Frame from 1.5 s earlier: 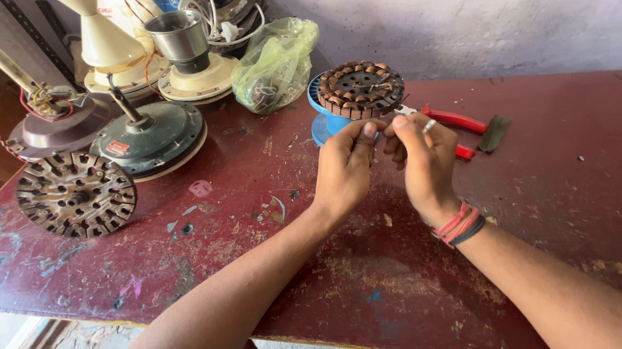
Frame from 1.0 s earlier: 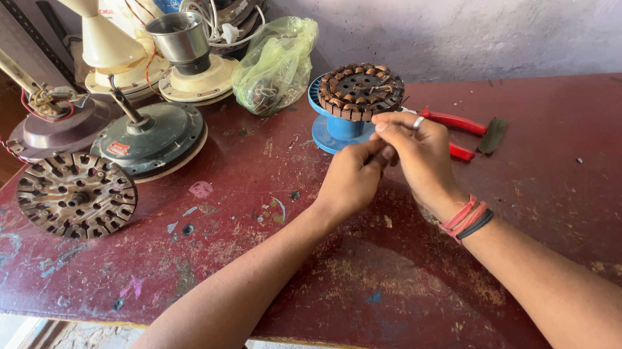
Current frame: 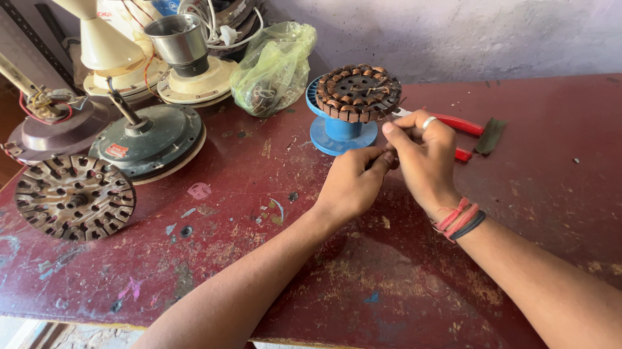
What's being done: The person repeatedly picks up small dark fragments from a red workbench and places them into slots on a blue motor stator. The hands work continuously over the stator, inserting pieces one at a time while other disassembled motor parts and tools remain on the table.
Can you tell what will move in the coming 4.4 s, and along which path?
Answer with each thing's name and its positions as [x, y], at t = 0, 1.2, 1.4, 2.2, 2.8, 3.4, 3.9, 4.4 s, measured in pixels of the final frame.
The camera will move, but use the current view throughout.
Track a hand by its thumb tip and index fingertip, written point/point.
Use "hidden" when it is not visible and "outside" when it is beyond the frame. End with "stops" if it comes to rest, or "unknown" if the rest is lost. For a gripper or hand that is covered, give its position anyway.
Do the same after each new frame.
thin copper wire: [389, 142] [365, 140] [381, 131] [395, 143] [363, 145] [375, 132] [366, 133] [371, 141]
left hand: [388, 155]/[389, 162] [354, 127]/[363, 126] [378, 133]/[381, 128] [388, 158]/[391, 151] [352, 132]/[356, 135] [368, 137]/[377, 132] [358, 134]/[370, 129] [367, 145]/[381, 146]
right hand: [389, 127]/[390, 132] [376, 140]/[370, 158] [393, 121]/[385, 137] [400, 121]/[398, 120] [376, 152]/[365, 156] [386, 126]/[372, 129] [374, 136]/[359, 115] [376, 130]/[366, 123]

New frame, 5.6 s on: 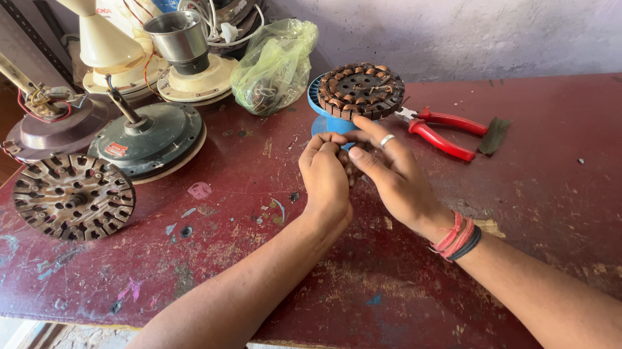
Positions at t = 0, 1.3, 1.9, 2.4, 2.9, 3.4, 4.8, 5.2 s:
thin copper wire: [345, 149] [395, 147] [384, 141] [388, 142] [377, 146] [361, 142] [384, 132] [383, 131]
left hand: [335, 142]/[342, 142] [385, 165]/[399, 162] [368, 148]/[374, 150] [373, 149]/[379, 149] [373, 152]/[378, 152] [358, 120]/[369, 122] [379, 138]/[380, 164] [373, 136]/[366, 159]
right hand: [357, 152]/[353, 119] [396, 126]/[389, 117] [402, 126]/[391, 126] [406, 121]/[395, 116] [378, 136]/[380, 142] [367, 152]/[363, 145] [387, 122]/[385, 117] [386, 130]/[387, 139]

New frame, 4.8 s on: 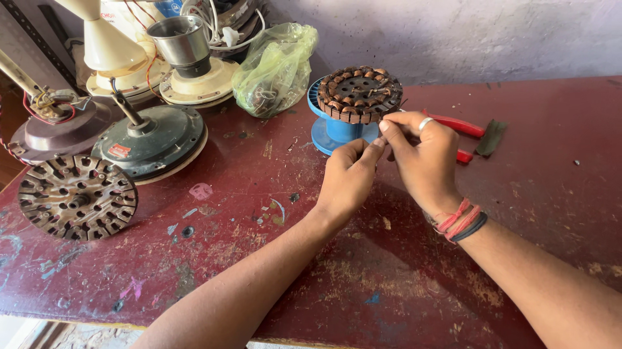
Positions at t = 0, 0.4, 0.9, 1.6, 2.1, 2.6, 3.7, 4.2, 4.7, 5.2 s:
thin copper wire: [383, 134] [382, 134] [351, 162] [343, 165] [336, 167] [341, 162] [337, 182] [349, 150] [357, 148] [339, 179]
left hand: [378, 140]/[380, 165] [372, 138]/[365, 161] [340, 147]/[335, 145] [345, 130]/[362, 148] [321, 126]/[330, 146] [341, 136]/[346, 147] [305, 115]/[317, 144] [347, 141]/[358, 139] [348, 125]/[356, 156] [306, 111]/[319, 138]
right hand: [385, 124]/[383, 120] [384, 132]/[386, 141] [360, 163]/[356, 172] [352, 179]/[351, 163] [342, 184]/[344, 164] [349, 177]/[344, 166] [338, 188]/[341, 166] [355, 156]/[349, 150] [367, 154]/[359, 145] [347, 186]/[345, 201]

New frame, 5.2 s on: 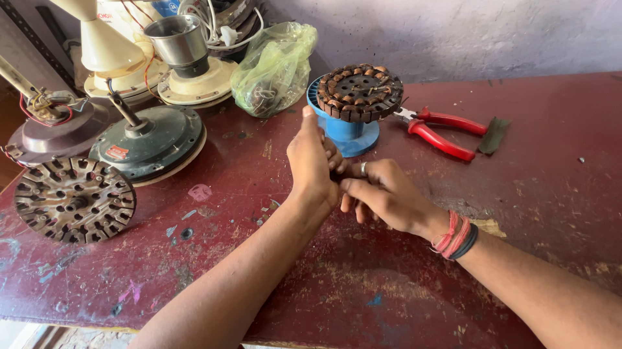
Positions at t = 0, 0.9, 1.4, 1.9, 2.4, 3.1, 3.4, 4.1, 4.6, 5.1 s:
thin copper wire: [339, 178] hidden hidden [338, 169] [347, 152] hidden hidden [353, 148] [354, 144] [370, 135]
left hand: [306, 110]/[319, 137] [348, 155]/[360, 147] [360, 130]/[364, 163] [322, 122]/[334, 147] [350, 153]/[362, 138] [322, 126]/[339, 141] [336, 146]/[347, 133] [346, 125]/[375, 141] [348, 129]/[361, 132] [363, 124]/[372, 159]
right hand: [347, 185]/[345, 201] [346, 191]/[348, 191] [354, 184]/[356, 176] [343, 176]/[339, 164] [362, 160]/[348, 148] [344, 197]/[335, 168] [354, 180]/[335, 162] [359, 156]/[360, 151] [363, 153]/[360, 144] [372, 142]/[367, 135]

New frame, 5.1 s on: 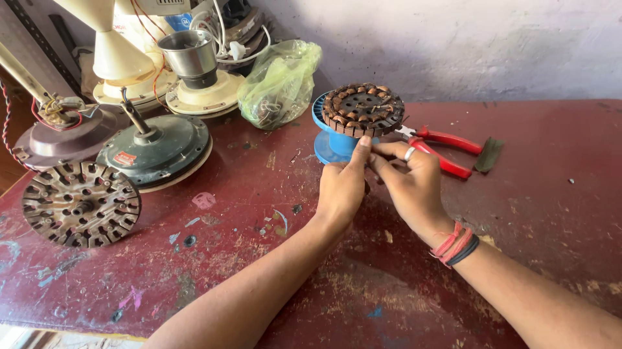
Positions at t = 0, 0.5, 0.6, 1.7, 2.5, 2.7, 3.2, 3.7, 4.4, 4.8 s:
thin copper wire: [370, 150] [399, 158] [395, 160] [385, 150] [388, 157] [391, 156] [386, 154] [368, 166] [365, 162] [378, 158]
left hand: [364, 139]/[372, 174] [411, 177]/[413, 187] [407, 180]/[409, 185] [373, 157]/[377, 185] [372, 174]/[388, 175] [375, 173]/[388, 177] [379, 160]/[376, 190] [373, 183]/[380, 185] [378, 190]/[390, 194] [384, 197]/[397, 204]
right hand: [372, 157]/[368, 151] [401, 138]/[406, 123] [392, 142]/[399, 130] [393, 144]/[395, 145] [394, 145]/[395, 149] [401, 140]/[402, 143] [393, 153]/[394, 155] [369, 162]/[366, 153] [370, 158]/[362, 144] [384, 149]/[372, 146]

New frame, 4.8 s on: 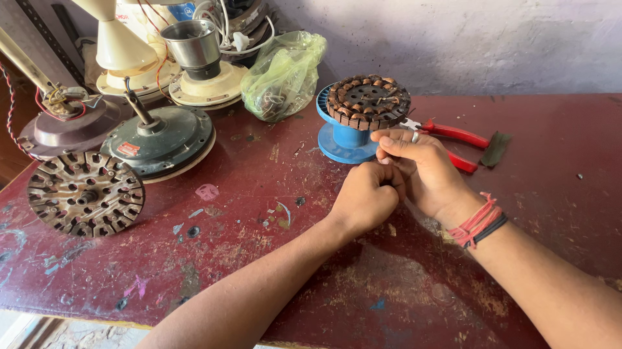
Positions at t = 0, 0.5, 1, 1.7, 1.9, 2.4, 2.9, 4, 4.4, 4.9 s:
thin copper wire: [382, 151] [382, 151] [400, 146] [387, 148] [386, 148] [384, 145] [371, 144] [377, 155] [369, 162] [367, 148]
left hand: [388, 191]/[400, 198] [388, 189]/[399, 189] [392, 192]/[401, 196] [393, 148]/[392, 176] [393, 148]/[389, 177] [379, 144]/[363, 167] [366, 147]/[378, 178] [358, 160]/[377, 164] [350, 167]/[366, 164] [353, 136]/[369, 152]
right hand: [389, 142]/[376, 140] [385, 137]/[371, 125] [402, 126]/[403, 132] [381, 157]/[363, 145] [379, 156]/[360, 139] [392, 142]/[380, 138] [377, 145]/[368, 133] [384, 153]/[373, 149] [373, 164]/[358, 152] [379, 149]/[365, 137]

